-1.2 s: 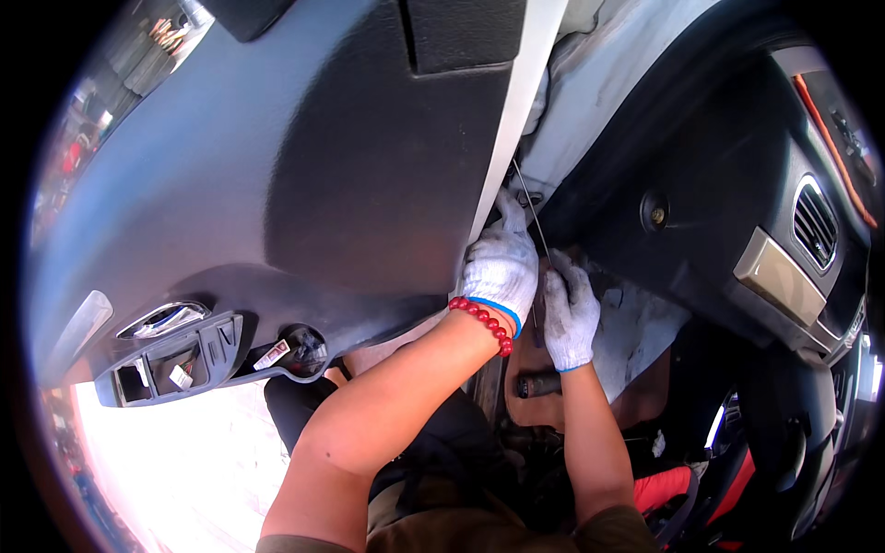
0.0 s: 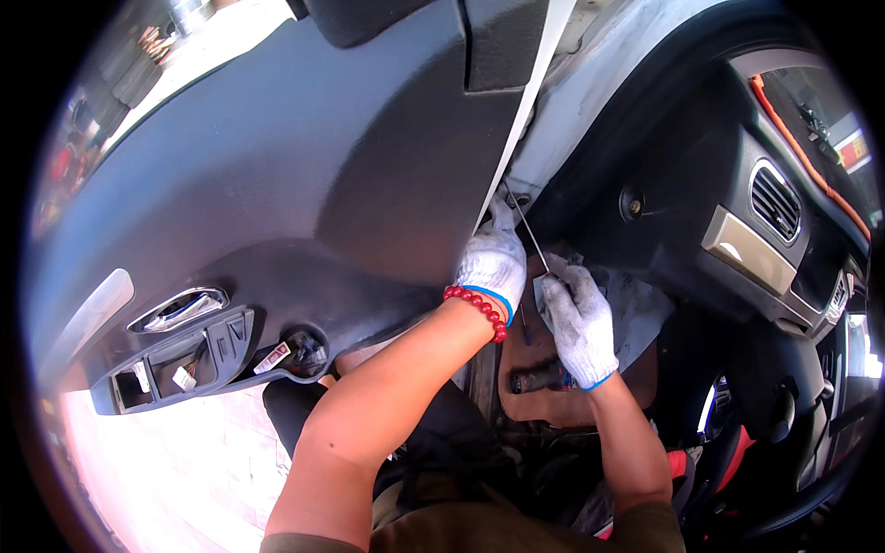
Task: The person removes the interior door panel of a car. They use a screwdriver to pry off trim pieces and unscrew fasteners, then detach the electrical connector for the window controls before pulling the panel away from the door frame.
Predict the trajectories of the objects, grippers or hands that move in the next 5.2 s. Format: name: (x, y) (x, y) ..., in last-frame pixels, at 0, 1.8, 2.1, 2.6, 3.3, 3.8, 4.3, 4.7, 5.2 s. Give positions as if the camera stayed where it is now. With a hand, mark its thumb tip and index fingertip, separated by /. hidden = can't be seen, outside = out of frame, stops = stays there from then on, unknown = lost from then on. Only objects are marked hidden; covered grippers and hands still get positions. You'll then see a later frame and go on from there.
long screwdriver with black and red handle: (548, 271) (534, 261) (524, 256) (531, 252) (547, 259) (556, 275) (572, 361) (564, 349) (530, 338)
left hand: (498, 251)/(484, 195) (493, 241)/(481, 193) (498, 247)/(476, 193) (501, 250)/(480, 197) (497, 250)/(489, 211) (512, 275)/(511, 242) (516, 213)/(498, 162) (480, 373)/(498, 342) (427, 401)/(437, 378)
right hand: (554, 284)/(553, 263) (538, 280)/(542, 259) (519, 271)/(521, 250) (538, 275)/(540, 250) (553, 282)/(553, 257) (557, 304)/(566, 278) (569, 375)/(572, 368) (560, 362)/(571, 354) (531, 348)/(534, 347)

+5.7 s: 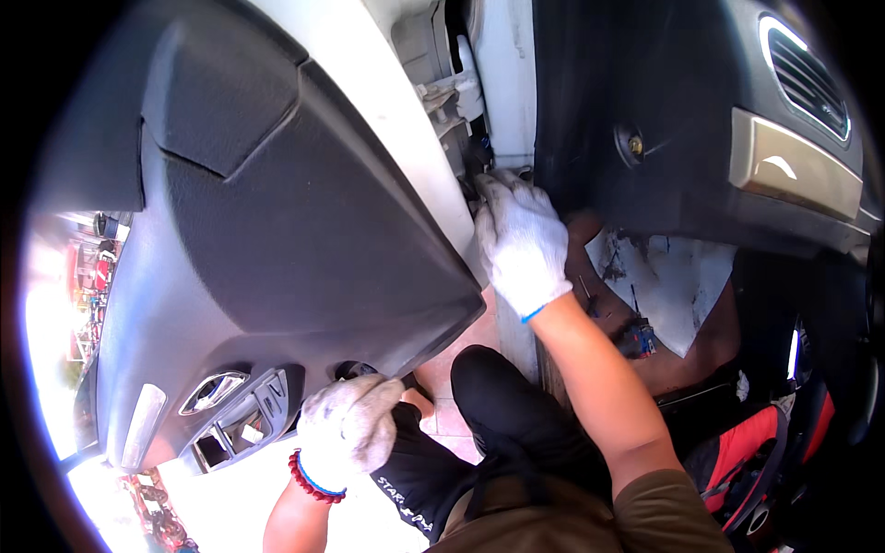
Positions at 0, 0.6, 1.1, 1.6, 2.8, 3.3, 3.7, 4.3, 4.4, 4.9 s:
left hand: (374, 406)/(393, 385) (274, 413)/(277, 389) (281, 419)/(281, 395) (283, 419)/(284, 397) (281, 419)/(283, 398) (281, 422)/(282, 400) (280, 419)/(281, 396) (286, 420)/(288, 397) stops
right hand: (489, 206)/(484, 176) (484, 216)/(481, 213) (473, 204)/(469, 182) (467, 199)/(470, 201) (473, 207)/(471, 196) (469, 205)/(467, 185) (465, 212)/(460, 195) (483, 227)/(468, 208) (482, 233)/(467, 213) (482, 225)/(470, 194)

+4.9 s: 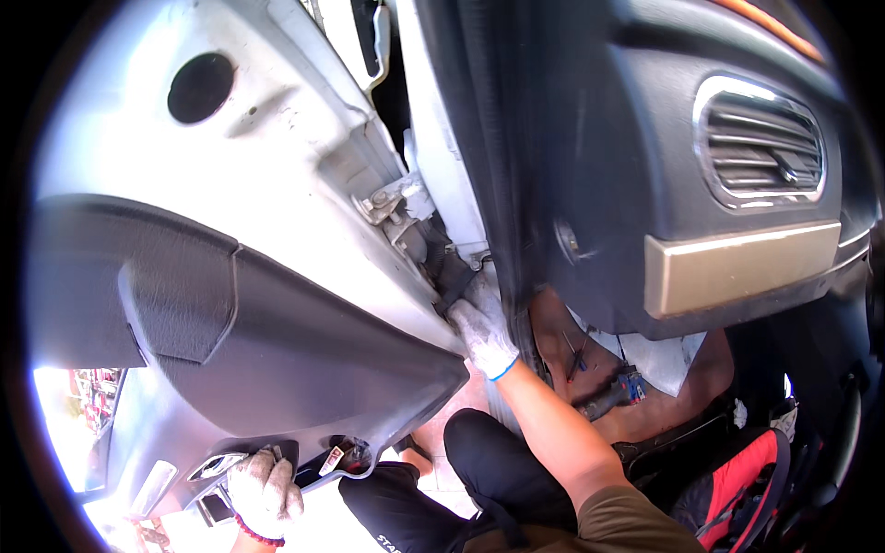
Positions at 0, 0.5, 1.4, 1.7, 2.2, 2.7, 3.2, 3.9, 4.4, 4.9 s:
long screwdriver with black and red handle: (575, 354) (575, 354) (575, 354) (575, 354) (575, 354) (575, 354) (575, 354) (577, 353) (583, 393) (508, 326)
left hand: (284, 481)/(285, 465) (419, 491)/(419, 460) (493, 229)/(474, 220) (501, 233)/(466, 199) (481, 243)/(475, 235) (482, 239)/(434, 219) (471, 236)/(453, 212) (477, 254)/(447, 218) (514, 310)/(491, 276) (519, 332)/(474, 291)
right hand: (458, 299)/(446, 269) (522, 337)/(515, 324) (587, 371)/(577, 356) (584, 370)/(575, 357) (561, 361)/(553, 350) (574, 372)/(565, 364) (647, 380)/(646, 370) (571, 357)/(582, 361) (578, 412)/(583, 404) (527, 350)/(517, 348)

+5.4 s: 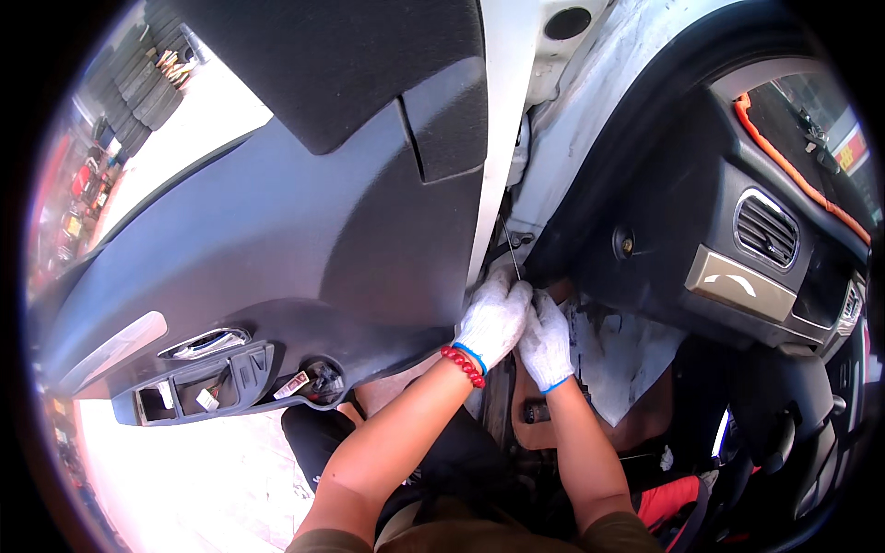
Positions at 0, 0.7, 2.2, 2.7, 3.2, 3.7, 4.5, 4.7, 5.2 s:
left hand: (518, 280)/(516, 273) (517, 293)/(508, 284) (535, 293)/(504, 246) (520, 226)/(482, 198) (522, 229)/(492, 200) (526, 242)/(490, 198) (524, 227)/(498, 200) (517, 225)/(486, 191) (533, 227)/(509, 206)
right hand: (524, 300)/(521, 291) (521, 324)/(495, 303) (527, 302)/(500, 290) (523, 308)/(515, 312) (530, 293)/(526, 303) (514, 296)/(508, 286) (491, 306)/(470, 298) (502, 288)/(474, 282) (491, 318)/(477, 301)

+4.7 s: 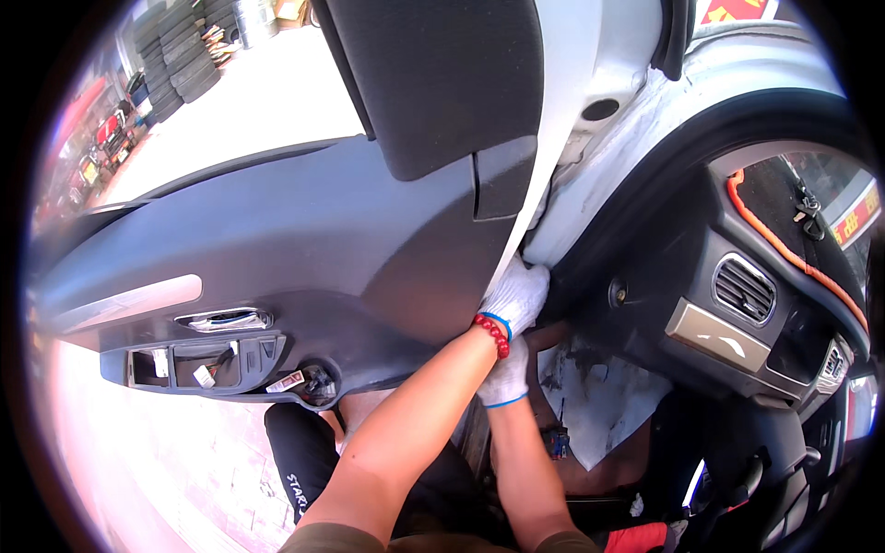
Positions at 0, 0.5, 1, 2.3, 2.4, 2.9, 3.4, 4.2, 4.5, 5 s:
long screwdriver with black and red handle: hidden hidden hidden (526, 341) (523, 350) (509, 368) (516, 363) (528, 354) (525, 364) (509, 370)
left hand: (529, 269)/(506, 233) (545, 273)/(525, 251) (545, 279)/(519, 240) (526, 300)/(504, 276) (522, 301)/(505, 272) (520, 312)/(507, 273) (522, 325)/(508, 279) (521, 307)/(506, 272) (526, 304)/(510, 266) (529, 303)/(513, 264)
right hand: (504, 326)/(479, 316) (487, 353)/(476, 335) (506, 346)/(490, 325) (538, 323)/(532, 342) (536, 324)/(530, 341) (530, 333)/(515, 315) (516, 337)/(501, 336) (534, 322)/(515, 320) (540, 327)/(521, 320) (542, 323)/(523, 313)

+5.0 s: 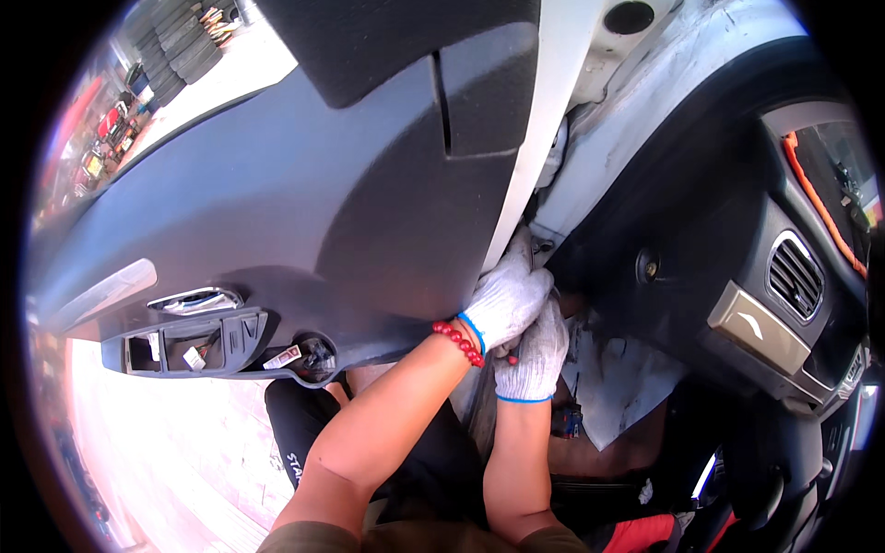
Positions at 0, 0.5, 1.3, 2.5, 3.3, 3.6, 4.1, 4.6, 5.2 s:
left hand: (537, 269)/(520, 226) (544, 275)/(537, 270) (555, 263)/(516, 214) (545, 257)/(551, 252) (541, 248)/(542, 237) (540, 243)/(539, 230) (544, 239)/(542, 229) (548, 258)/(556, 246) (547, 251)/(555, 241)
right hand: (552, 291)/(532, 280) (536, 287)/(510, 267) (534, 299)/(520, 281) (524, 308)/(510, 290) (523, 305)/(506, 292) (524, 305)/(510, 291) (536, 305)/(523, 330) (524, 310)/(511, 302) (532, 304)/(513, 296)

